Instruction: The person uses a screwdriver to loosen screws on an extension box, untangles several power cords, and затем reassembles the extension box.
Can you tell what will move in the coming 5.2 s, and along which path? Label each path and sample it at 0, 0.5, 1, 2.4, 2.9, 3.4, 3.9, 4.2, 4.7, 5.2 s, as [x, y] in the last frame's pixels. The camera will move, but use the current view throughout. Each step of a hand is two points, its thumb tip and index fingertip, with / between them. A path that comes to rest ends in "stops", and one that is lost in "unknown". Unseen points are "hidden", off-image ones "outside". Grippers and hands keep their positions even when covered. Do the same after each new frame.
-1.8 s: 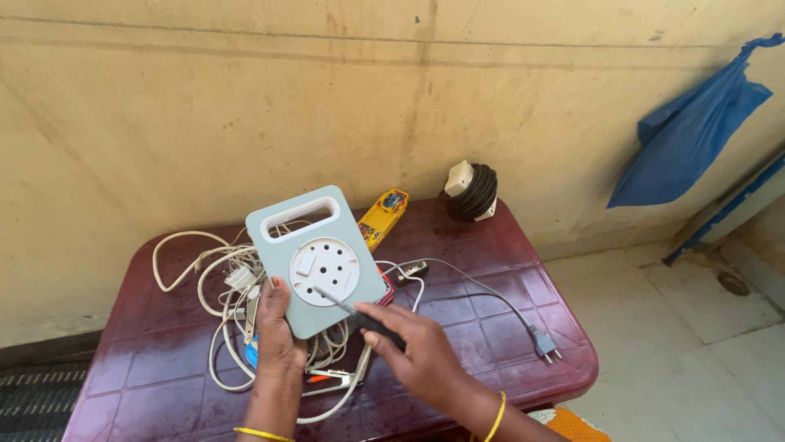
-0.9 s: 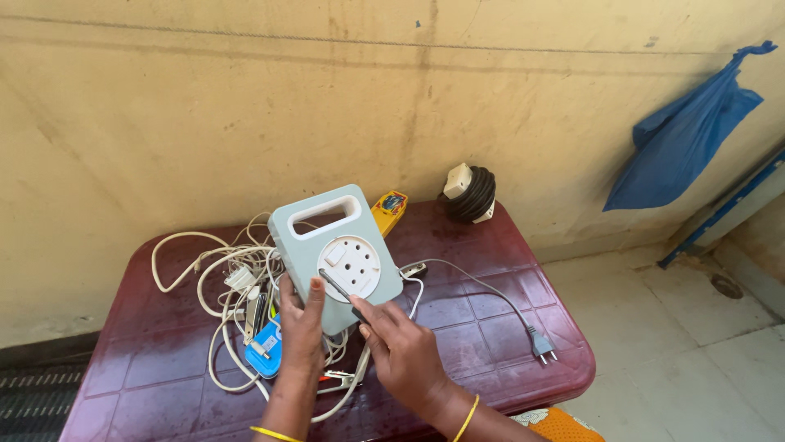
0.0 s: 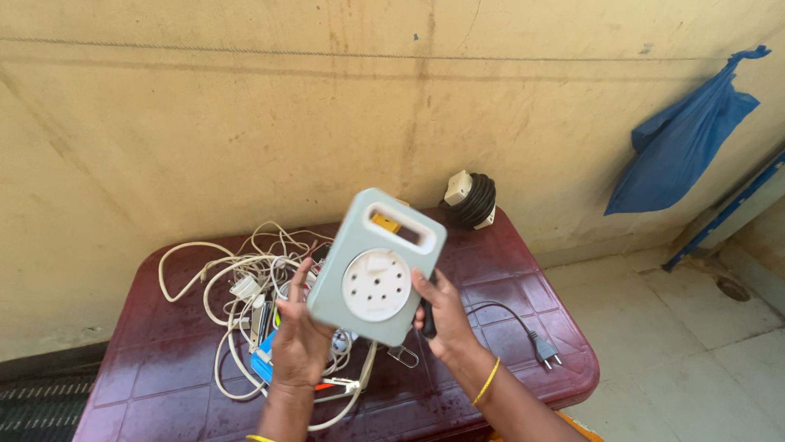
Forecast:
pale blue extension box: [377, 268] [365, 265] [296, 257] [340, 270] [338, 270] [345, 273] [344, 273] [347, 275] [347, 280] [323, 272]
black-handled screwdriver: [428, 307] [422, 305] [383, 298] [421, 279] [388, 290] [362, 309] [355, 313] [358, 313] [385, 286] [380, 306]
left hand: [283, 301]/[313, 261] [320, 301]/[338, 274] [239, 288]/[262, 264] [292, 292]/[303, 269] [293, 293]/[300, 270] [301, 295]/[309, 271] [297, 294]/[307, 271] [310, 296]/[313, 272] [304, 296]/[312, 273] [264, 287]/[281, 266]
right hand: [412, 273]/[409, 276] [406, 273]/[405, 276] [395, 313]/[387, 279] [415, 287]/[411, 269] [397, 313]/[392, 278] [375, 336]/[362, 305] [373, 342]/[357, 313] [374, 345]/[355, 311] [391, 307]/[386, 274] [411, 316]/[385, 300]

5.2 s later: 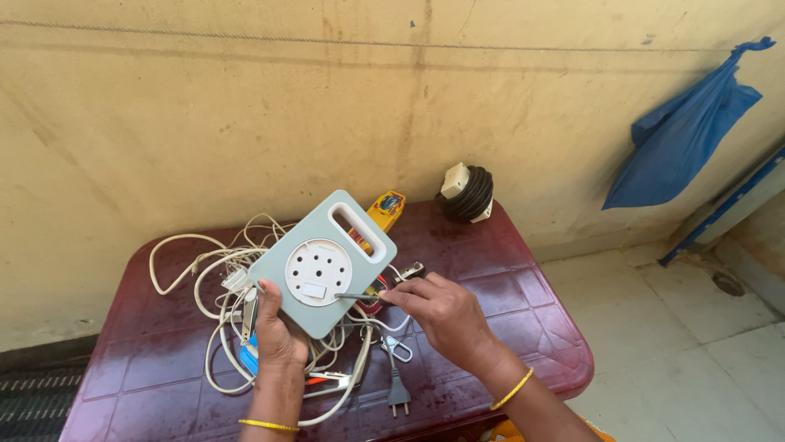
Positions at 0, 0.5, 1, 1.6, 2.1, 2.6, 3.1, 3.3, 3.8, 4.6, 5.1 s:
pale blue extension box: [323, 264] [356, 270] [329, 251] [335, 254] [347, 247] [322, 249] [384, 252] [367, 279] [255, 248] [315, 253] [334, 245]
black-handled screwdriver: [380, 298] [376, 302] [360, 302] [358, 316] [358, 291] [400, 273] [447, 261] [428, 254] [434, 255] [356, 318] [363, 311]
left hand: [262, 280]/[280, 258] [299, 285]/[317, 261] [273, 287]/[293, 254] [285, 293]/[301, 257] [302, 288]/[313, 255] [260, 296]/[288, 255] [294, 290]/[339, 265] [338, 308]/[351, 277] [239, 287]/[255, 254] [291, 288]/[295, 258] [334, 282]/[317, 263]
right hand: [412, 307]/[385, 292] [396, 315]/[376, 296] [370, 322]/[363, 295] [366, 332]/[356, 302] [367, 305]/[360, 281] [386, 286]/[393, 273] [425, 262]/[433, 235] [412, 280]/[418, 234] [431, 277]/[446, 237] [361, 336]/[351, 306] [354, 323]/[352, 297]

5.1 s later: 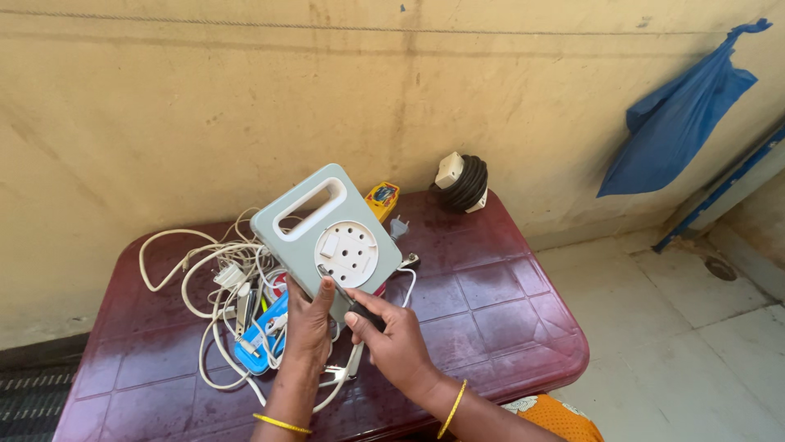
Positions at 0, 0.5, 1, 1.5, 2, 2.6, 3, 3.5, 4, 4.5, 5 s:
pale blue extension box: [328, 241] [306, 242] [303, 246] [333, 258] [302, 247] [245, 246] [304, 252] [337, 255] [322, 279] [278, 279] [313, 286]
black-handled screwdriver: [357, 307] [356, 293] [390, 266] [391, 272] [410, 255] [403, 282] [387, 315] [418, 279] [381, 333] [420, 277] [395, 273]
left hand: [327, 278]/[311, 259] [300, 280]/[290, 254] [284, 294]/[279, 250] [325, 301]/[313, 263] [294, 292]/[282, 258] [203, 285]/[233, 249] [261, 295]/[290, 259] [280, 275]/[307, 250] [248, 276]/[293, 257] [211, 297]/[223, 272] [272, 300]/[266, 259]
right hand: [348, 319]/[346, 293] [352, 311]/[346, 284] [391, 277]/[394, 255] [386, 282]/[384, 260] [406, 263]/[408, 241] [386, 292]/[390, 265] [384, 297]/[365, 270] [381, 290]/[404, 249] [362, 345]/[336, 341] [399, 286]/[401, 265] [399, 284]/[395, 258]

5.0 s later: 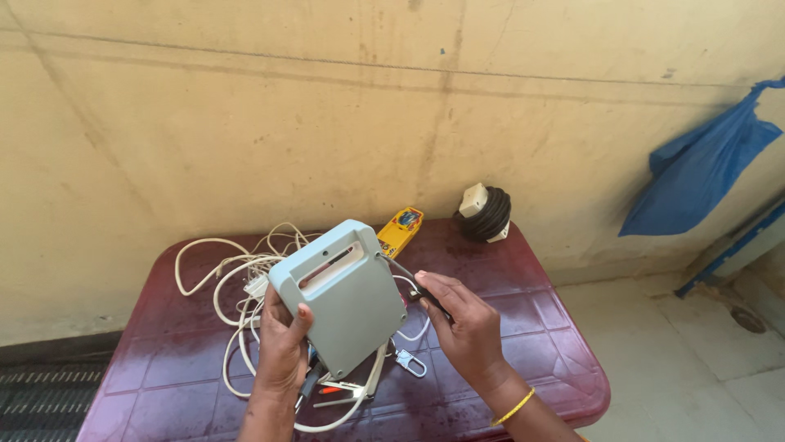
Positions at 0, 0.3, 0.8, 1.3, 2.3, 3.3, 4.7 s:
pale blue extension box: [340, 297] [344, 298] [371, 287] [353, 289] [197, 286] [361, 300] [419, 277]
black-handled screwdriver: [420, 290] [422, 286] [432, 285] [420, 301] [456, 308] [424, 377] hidden
left hand: [304, 307]/[296, 269] [315, 311]/[304, 271] [382, 345]/[345, 287] [366, 327]/[322, 288] [140, 313]/[144, 298] [319, 296]/[310, 284] [412, 338]/[380, 290]
right hand: [423, 301]/[421, 275] [433, 302]/[425, 277] [443, 300]/[432, 275] [422, 318]/[417, 291] [457, 318]/[461, 296] [411, 331]/[392, 305] [471, 283]/[460, 267]

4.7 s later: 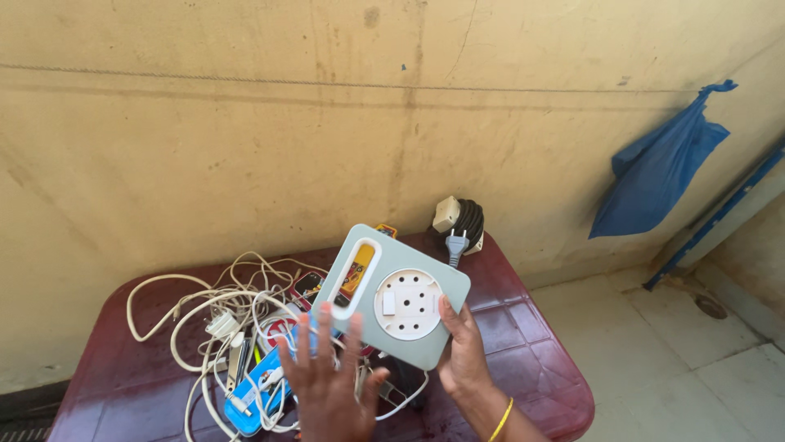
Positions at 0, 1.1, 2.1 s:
pale blue extension box: [391, 296] [379, 317] [391, 314]
left hand: [382, 365]/[345, 316] [404, 368]/[392, 320] [392, 373]/[378, 329]
right hand: [445, 299]/[434, 283] [429, 316]/[428, 299] [446, 311]/[441, 292]

